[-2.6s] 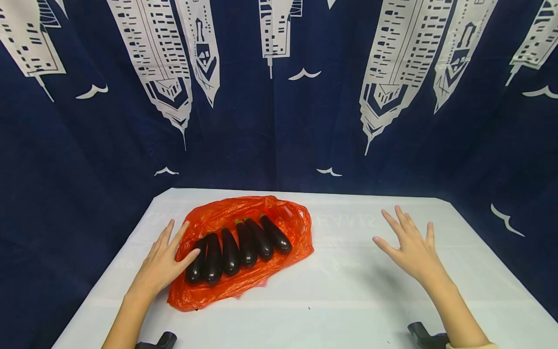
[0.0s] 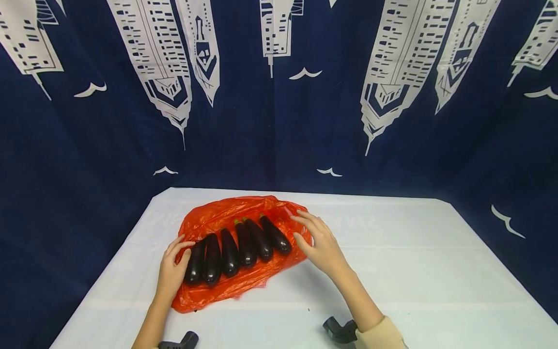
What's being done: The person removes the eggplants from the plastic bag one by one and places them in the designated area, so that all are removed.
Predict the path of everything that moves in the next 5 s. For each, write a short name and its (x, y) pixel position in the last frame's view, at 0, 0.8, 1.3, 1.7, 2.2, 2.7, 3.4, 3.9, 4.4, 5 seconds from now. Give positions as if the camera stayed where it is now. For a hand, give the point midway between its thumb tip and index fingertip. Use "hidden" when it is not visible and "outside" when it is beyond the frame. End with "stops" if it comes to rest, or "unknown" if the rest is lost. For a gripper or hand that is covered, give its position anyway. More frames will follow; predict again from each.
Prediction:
dark purple eggplant: (276, 237) (276, 237) (276, 237) (274, 236) (274, 237) (275, 237) (278, 238) (280, 239) (287, 243) (299, 244)
right hand: (299, 226) (278, 234) (277, 236) (275, 240) (278, 243) (280, 244) (282, 246) (284, 249) (292, 255) (305, 257)

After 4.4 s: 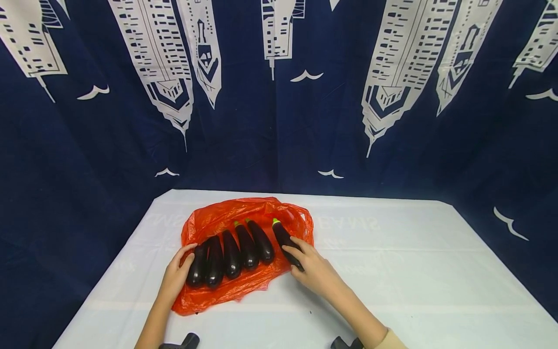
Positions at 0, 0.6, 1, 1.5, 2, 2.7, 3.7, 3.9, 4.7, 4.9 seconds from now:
dark purple eggplant: (289, 245) (300, 246) (313, 242) (329, 235) (332, 242) (329, 247) stops
right hand: (293, 257) (307, 259) (318, 254) (333, 244) (334, 248) (330, 254) (318, 245) (306, 244) (278, 245) (273, 245)

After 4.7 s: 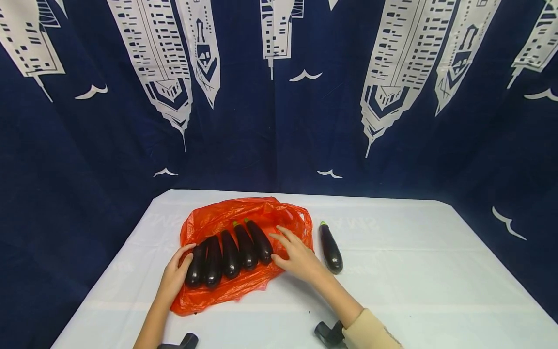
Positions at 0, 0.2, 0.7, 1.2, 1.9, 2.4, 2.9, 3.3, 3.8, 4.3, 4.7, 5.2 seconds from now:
dark purple eggplant: (260, 242) (260, 242) (259, 242) (259, 242) (260, 243) (266, 243) (271, 243) (278, 243) (288, 248) (302, 250) (313, 247) (332, 235)
right hand: (276, 244) (272, 245) (263, 247) (263, 251) (266, 252) (271, 252) (276, 254) (283, 256) (294, 261) (308, 265) (319, 263) (337, 249)

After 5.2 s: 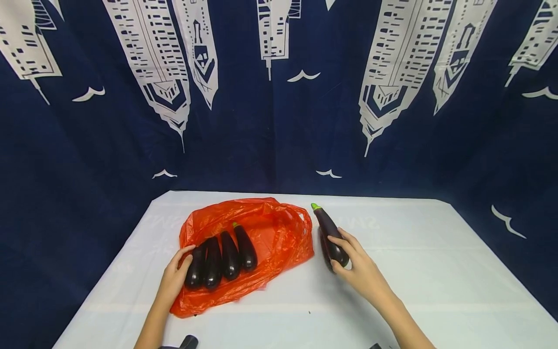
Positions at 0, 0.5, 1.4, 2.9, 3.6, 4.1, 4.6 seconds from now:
dark purple eggplant: (331, 236) (343, 234) (343, 245) stops
right hand: (336, 249) (348, 245) (347, 255) (325, 254) (285, 251) (265, 249) (251, 250)

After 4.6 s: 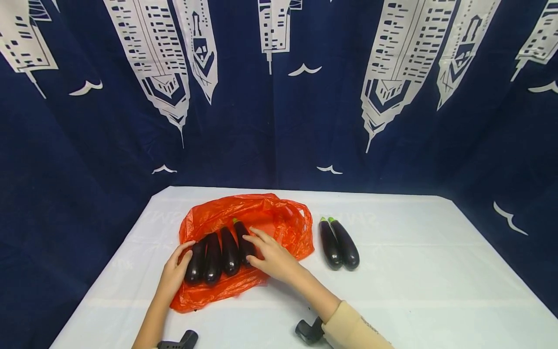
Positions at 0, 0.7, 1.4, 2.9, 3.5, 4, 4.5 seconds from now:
dark purple eggplant: (244, 243) (244, 244) (245, 242) (259, 242) (269, 242) (280, 241) (294, 237)
right hand: (251, 247) (244, 255) (250, 256) (262, 256) (273, 257) (285, 257) (298, 253)

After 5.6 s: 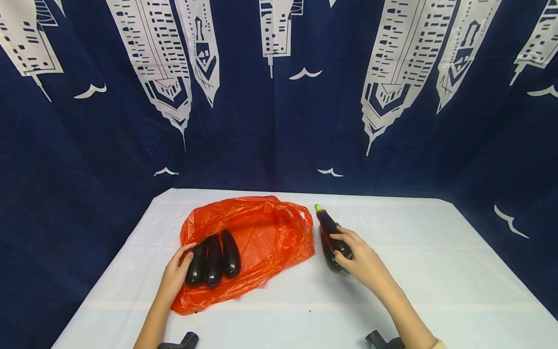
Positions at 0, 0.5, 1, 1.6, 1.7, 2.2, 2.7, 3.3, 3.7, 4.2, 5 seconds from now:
dark purple eggplant: (333, 233) (351, 230) (359, 233) (358, 238) stops
right hand: (339, 244) (357, 240) (366, 243) (366, 248) (365, 249) (365, 247) (355, 243) (324, 244) (301, 246) (275, 248) (237, 257)

